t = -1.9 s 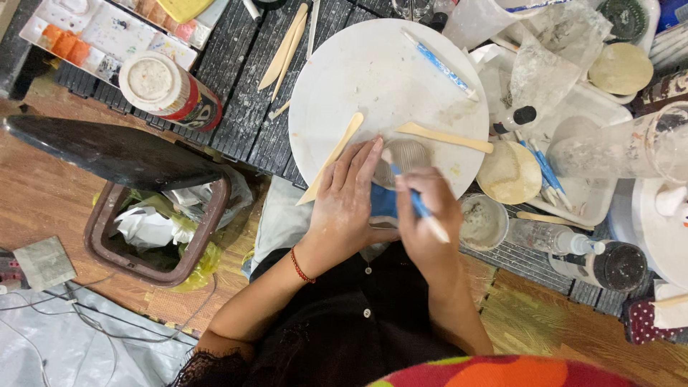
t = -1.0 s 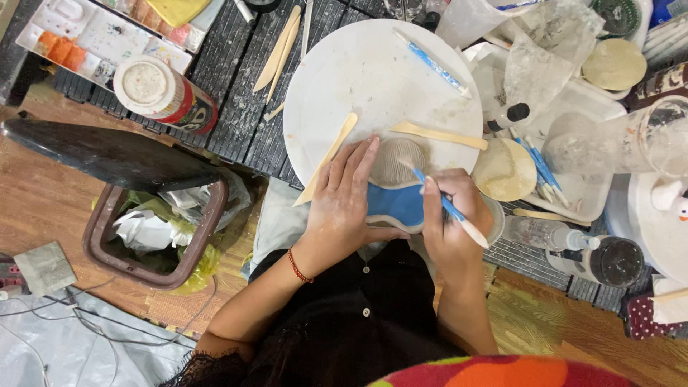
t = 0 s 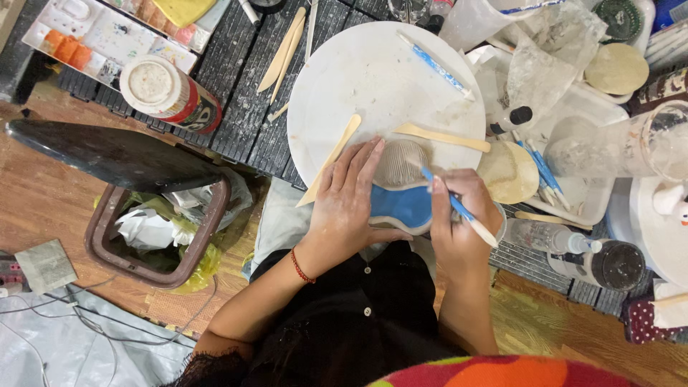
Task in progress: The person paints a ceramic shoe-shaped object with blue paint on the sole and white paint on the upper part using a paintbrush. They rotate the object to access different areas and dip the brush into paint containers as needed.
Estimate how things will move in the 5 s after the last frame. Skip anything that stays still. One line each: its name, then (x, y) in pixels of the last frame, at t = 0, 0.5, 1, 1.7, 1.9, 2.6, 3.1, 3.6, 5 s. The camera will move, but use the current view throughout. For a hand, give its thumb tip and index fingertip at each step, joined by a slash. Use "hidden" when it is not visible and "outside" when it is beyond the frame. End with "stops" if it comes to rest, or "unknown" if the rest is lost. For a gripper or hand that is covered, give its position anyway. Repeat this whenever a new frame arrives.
blue-handled brush tool with white tips: (454, 202) (461, 191) (455, 197) (471, 175) (492, 172) (485, 166) (441, 164) (496, 162) (449, 141)
right hand: (438, 178)/(444, 184) (449, 168)/(457, 175) (437, 185)/(445, 182) (456, 168)/(454, 170) (475, 165)/(475, 168) (468, 161)/(466, 161) (421, 162)/(423, 162) (477, 153)/(474, 155) (431, 139)/(435, 144)

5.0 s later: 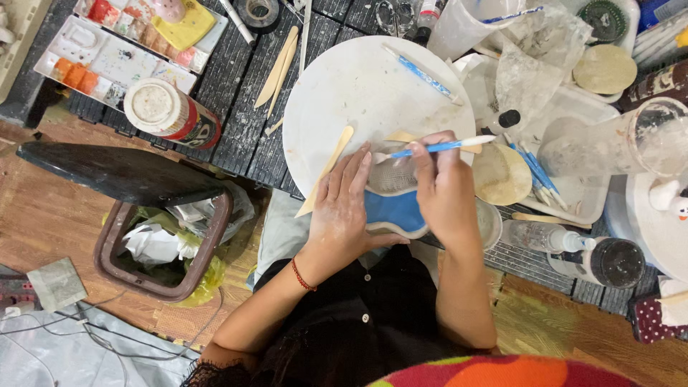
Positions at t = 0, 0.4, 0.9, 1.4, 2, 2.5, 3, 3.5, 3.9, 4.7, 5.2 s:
blue-handled brush tool with white tips: (434, 148) (468, 155) (420, 209) (418, 210) (406, 210) (410, 206) (414, 204) (422, 204) (421, 202) (473, 209) (470, 211)
shoe-shaped clay piece with blue patch: (389, 195) (389, 194) (386, 195) (386, 196) (381, 197) (382, 196) (383, 196) (384, 196) (385, 196) (403, 198) (401, 197)
left hand: (405, 245)/(363, 154) (402, 244)/(362, 155) (401, 240)/(362, 155) (398, 238)/(362, 156) (401, 240)/(361, 155) (402, 240)/(362, 155) (401, 243)/(362, 155) (402, 243)/(362, 154) (402, 243)/(362, 154) (414, 252)/(412, 154) (406, 239)/(414, 159)
right hand: (417, 147)/(422, 151) (448, 150)/(450, 155) (399, 188)/(410, 190) (396, 186)/(404, 191) (383, 195)/(393, 192) (391, 196)/(396, 192) (391, 196)/(397, 191) (398, 197)/(402, 191) (400, 197)/(406, 190) (459, 192)/(465, 204) (459, 195)/(463, 206)

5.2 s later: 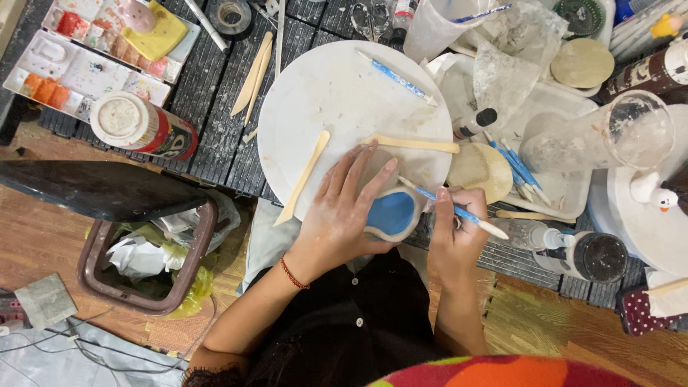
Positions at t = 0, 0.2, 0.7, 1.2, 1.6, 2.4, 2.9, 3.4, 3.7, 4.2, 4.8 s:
blue-handled brush tool with white tips: (454, 209) (473, 207) (484, 214) (483, 182) (456, 173) (468, 196) (468, 218) (495, 213) (472, 206) (461, 178) (448, 140)
shoe-shaped clay piece with blue patch: (383, 199) (378, 201) (350, 208) (352, 217) (347, 217) (348, 217) (352, 215) (350, 217) (353, 217) (354, 220) (355, 223)
left hand: (392, 240)/(391, 160) (393, 247)/(377, 150) (308, 213)/(369, 169) (345, 240)/(376, 198) (338, 235)/(370, 198) (333, 230)/(360, 193) (340, 233)/(363, 191) (340, 233)/(374, 197) (344, 231)/(361, 191) (344, 231)/(362, 199) (345, 236)/(369, 199)
right hand: (442, 193)/(446, 204) (469, 190)/(469, 200) (493, 212)/(486, 211) (493, 174)/(474, 180) (457, 167)/(440, 171) (466, 191)/(453, 192) (458, 214)/(452, 205) (490, 206)/(484, 201) (462, 203)/(454, 198) (452, 174)/(439, 176) (439, 148)/(423, 162)

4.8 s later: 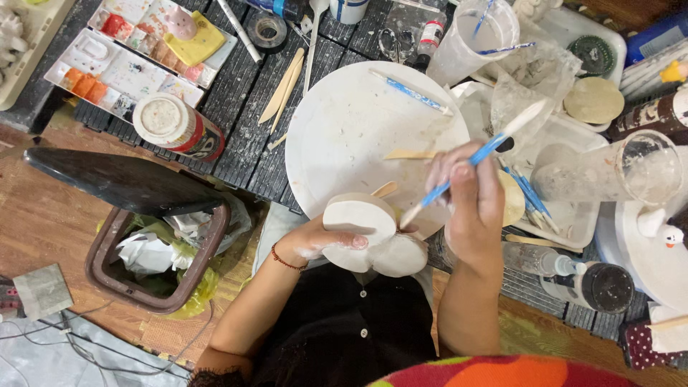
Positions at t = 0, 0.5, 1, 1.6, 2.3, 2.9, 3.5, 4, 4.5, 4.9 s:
blue-handled brush tool with white tips: (472, 161) (474, 162) (427, 258) (408, 255) (400, 241) (396, 248) (415, 272) (456, 218) (476, 227) (482, 220)
shoe-shaped clay piece with blue patch: (371, 235) (367, 234) (367, 212) (364, 203) (367, 206) (364, 198) (361, 197) (364, 204) stops
left hand: (362, 247)/(385, 214) (354, 243)/(385, 214) (364, 211)/(379, 179) (358, 199)/(379, 173) (364, 202)/(385, 174) (358, 189)/(378, 176) (351, 192)/(363, 174) (353, 195)/(378, 176) stops
right hand: (465, 167)/(446, 181) (464, 163)/(448, 167) (417, 240)/(437, 248) (402, 245)/(417, 250) (389, 229)/(406, 236) (386, 239)/(399, 244) (406, 259)/(417, 261) (449, 214)/(441, 216) (475, 219)/(476, 220) (484, 203)/(488, 216)

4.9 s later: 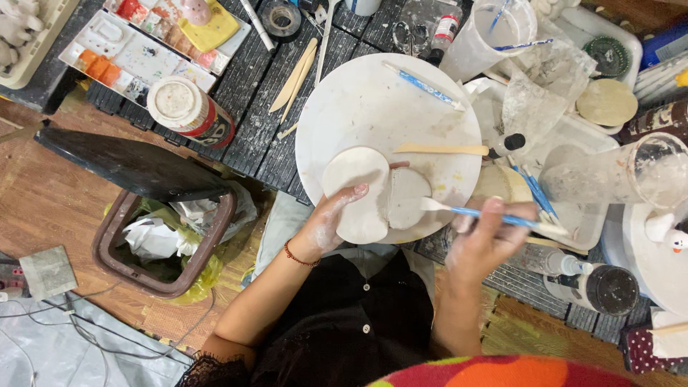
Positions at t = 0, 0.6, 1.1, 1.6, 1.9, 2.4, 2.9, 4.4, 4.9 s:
blue-handled brush tool with white tips: (495, 217) (475, 221) (487, 213) (484, 215) (478, 218) (482, 212) (480, 213) (556, 94) (560, 51)
shoe-shaped clay piece with blue patch: (373, 196) (372, 198) (374, 197) (374, 198) (372, 199) (371, 199) (369, 200) (400, 189) (399, 188)
left hand: (364, 190)/(390, 167) (366, 188)/(392, 166) (368, 191)/(395, 168) (370, 188)/(392, 170) (364, 188)/(391, 168) (357, 188)/(375, 176) (350, 190)/(376, 173) (401, 189)/(406, 173) (379, 172)/(406, 160)
right hand: (497, 200)/(501, 213) (462, 206)/(475, 218) (486, 192)/(488, 210) (479, 198)/(486, 211) (478, 210)/(473, 216) (487, 207)/(480, 211) (481, 210)/(476, 212) (547, 100)/(559, 97) (569, 51)/(562, 53)

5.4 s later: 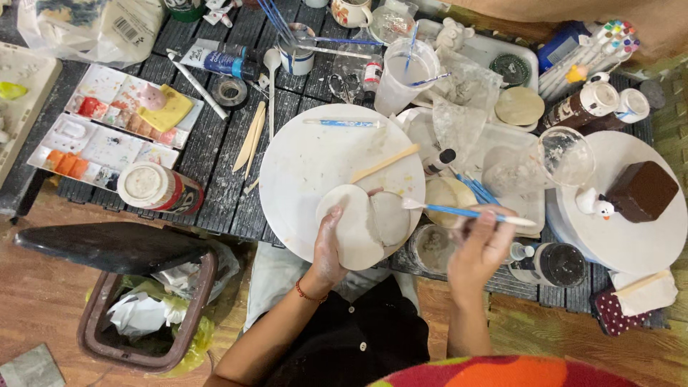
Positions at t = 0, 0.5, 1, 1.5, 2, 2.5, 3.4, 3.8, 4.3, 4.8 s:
blue-handled brush tool with white tips: (469, 213) (479, 233) (455, 238) (450, 226) (475, 218) (489, 228) (486, 241) (488, 249) (464, 247) (450, 241)
shoe-shaped clay piece with blue patch: (363, 224) (362, 227) (362, 232) (366, 238) (367, 235) (368, 241) (366, 239) (364, 232) stops
left hand: (337, 207)/(369, 191) (339, 210)/(373, 196) (340, 214)/(373, 201) (345, 216)/(367, 198) (342, 219)/(367, 208) (346, 225)/(361, 218) (345, 223)/(359, 217) (343, 215)/(363, 210) (343, 215)/(359, 208) (341, 214)/(358, 208)
right hand: (484, 211)/(477, 212) (496, 234)/(486, 232) (477, 239)/(469, 234) (471, 228)/(463, 226) (494, 215)/(486, 216) (506, 225)/(499, 226) (510, 239)/(499, 242) (509, 244)/(499, 243) (488, 245)/(477, 241) (471, 240)/(464, 238)

